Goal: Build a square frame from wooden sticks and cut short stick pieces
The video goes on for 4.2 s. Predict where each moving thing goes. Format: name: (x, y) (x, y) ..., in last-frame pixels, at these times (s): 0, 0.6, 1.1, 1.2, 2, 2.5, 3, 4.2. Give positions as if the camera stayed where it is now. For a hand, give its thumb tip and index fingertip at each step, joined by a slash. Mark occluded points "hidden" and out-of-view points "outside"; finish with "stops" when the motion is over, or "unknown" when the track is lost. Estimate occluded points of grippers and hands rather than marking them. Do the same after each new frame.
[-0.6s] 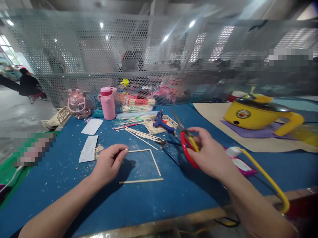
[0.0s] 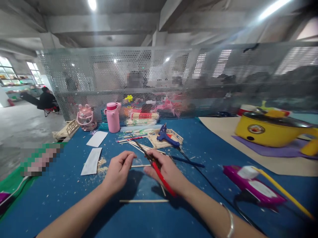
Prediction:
short wooden stick: (135, 159) hidden hidden hidden hidden hidden (120, 155) (122, 181)
long wooden stick: (144, 201) (144, 201) (144, 201) (144, 201) (144, 201) (144, 201) (144, 201) (128, 202)
scissors with red and yellow handles: (153, 163) (146, 174) (145, 178) (146, 179) (148, 182) (147, 175) (182, 174) (187, 174)
left hand: (133, 155)/(137, 159) (130, 163)/(134, 172) (129, 169)/(135, 177) (129, 170)/(134, 178) (132, 168)/(131, 183) (130, 165)/(133, 175) (123, 155)/(124, 150) (118, 163)/(117, 165)
right hand: (143, 167)/(144, 158) (138, 192)/(138, 163) (138, 202)/(137, 165) (139, 205)/(137, 166) (140, 192)/(137, 175) (137, 195)/(138, 166) (178, 171)/(176, 163) (134, 205)/(134, 199)

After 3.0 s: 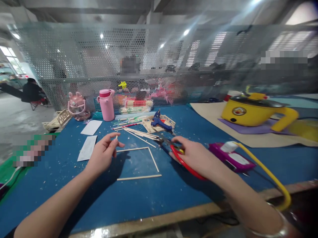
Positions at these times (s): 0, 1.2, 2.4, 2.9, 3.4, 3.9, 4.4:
short wooden stick: (116, 138) (120, 163) (116, 169) (116, 166) stops
long wooden stick: (139, 177) (125, 179) (125, 178) (125, 179) (124, 179) (123, 178) (137, 174)
scissors with red and yellow handles: (175, 151) (186, 152) stops
left hand: (120, 138)/(120, 135) (115, 147)/(115, 150) (119, 161)/(119, 160) (118, 161)/(117, 155) (118, 160)/(116, 156) (117, 159)/(116, 156) (109, 152)/(107, 150)
right hand: (171, 149)/(170, 143) (131, 181)/(131, 177) (133, 178)/(132, 181) (131, 177)/(133, 180) (130, 176)/(131, 180) (129, 177)/(130, 180) (145, 138)/(142, 139)

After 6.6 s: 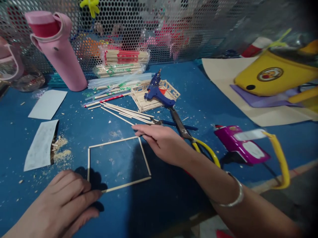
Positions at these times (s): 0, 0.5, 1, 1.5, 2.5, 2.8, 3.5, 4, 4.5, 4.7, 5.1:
short wooden stick: (145, 156) (145, 156) (145, 156) (145, 156) (145, 156) (143, 157) (143, 157) (142, 158) (143, 159) (143, 160) (140, 169)
long wooden stick: (113, 142) (112, 141) (114, 138) (114, 139) (112, 141) (89, 147) stops
right hand: (146, 135)/(132, 127) (145, 136)/(130, 130) (139, 132)/(133, 134) (138, 134)/(134, 136) (143, 140)/(134, 141) (157, 168)/(144, 170) (157, 176)/(146, 175) (156, 176)/(150, 180) (155, 175)/(150, 180) (155, 175)/(149, 179) (148, 177)/(141, 173)

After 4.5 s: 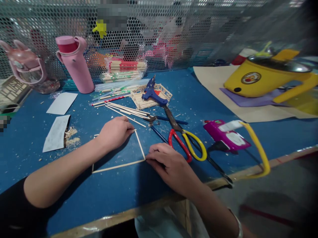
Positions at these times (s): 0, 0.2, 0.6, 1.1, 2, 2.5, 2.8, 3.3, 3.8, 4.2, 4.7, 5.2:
short wooden stick: (93, 166) (93, 166) (93, 166) (93, 166) (90, 155) stops
long wooden stick: (96, 136) (96, 136) (96, 136) (98, 135) (98, 135) (97, 135) (97, 134) (115, 133) stops
left hand: (133, 130)/(134, 132) (132, 128)/(133, 128) (80, 130)/(82, 121) (92, 180)/(88, 126) (96, 171)/(91, 125) (96, 171)/(92, 127) (95, 174)/(97, 143) (94, 173)/(98, 144) stops
right hand: (150, 157)/(146, 161) (150, 157)/(145, 160) (142, 150)/(137, 150) (103, 135)/(101, 136) (104, 133)/(101, 136) (105, 133)/(100, 136) (105, 135)/(100, 137) (143, 145)/(140, 137) (144, 160)/(131, 124) (145, 160)/(131, 127) (144, 164)/(132, 125) (142, 155)/(130, 128)

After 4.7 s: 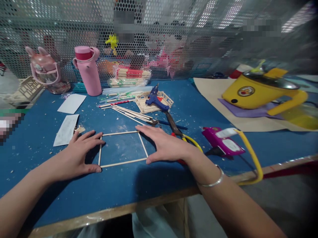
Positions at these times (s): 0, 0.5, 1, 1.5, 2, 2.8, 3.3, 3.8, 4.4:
long wooden stick: (124, 163) (124, 163) (123, 163) (129, 162) (131, 163) (130, 161) (130, 161) (124, 162) (124, 162)
right hand: (147, 163)/(137, 127) (145, 155)/(135, 129) (147, 156)/(137, 127) (151, 157)/(144, 154) (149, 156)/(145, 153) (148, 156)/(144, 153) (148, 156)/(144, 153) (147, 146)/(142, 143) (142, 125)/(138, 127)

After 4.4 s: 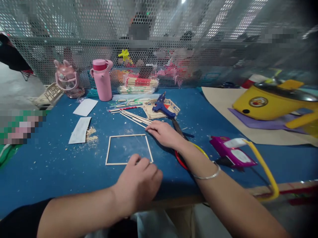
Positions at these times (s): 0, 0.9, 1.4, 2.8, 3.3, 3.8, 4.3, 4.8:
left hand: (154, 178)/(154, 177) (150, 168)/(155, 165) (144, 154)/(151, 149) (109, 164)/(103, 167) (110, 165)/(102, 161) (106, 149)/(105, 148) (99, 136)/(105, 124) (103, 136)/(104, 126)
right hand: (148, 130)/(144, 132) (147, 132)/(144, 135) (149, 129)/(145, 131) (157, 159)/(160, 160) (152, 133)/(147, 131) (149, 133)/(143, 135) stops

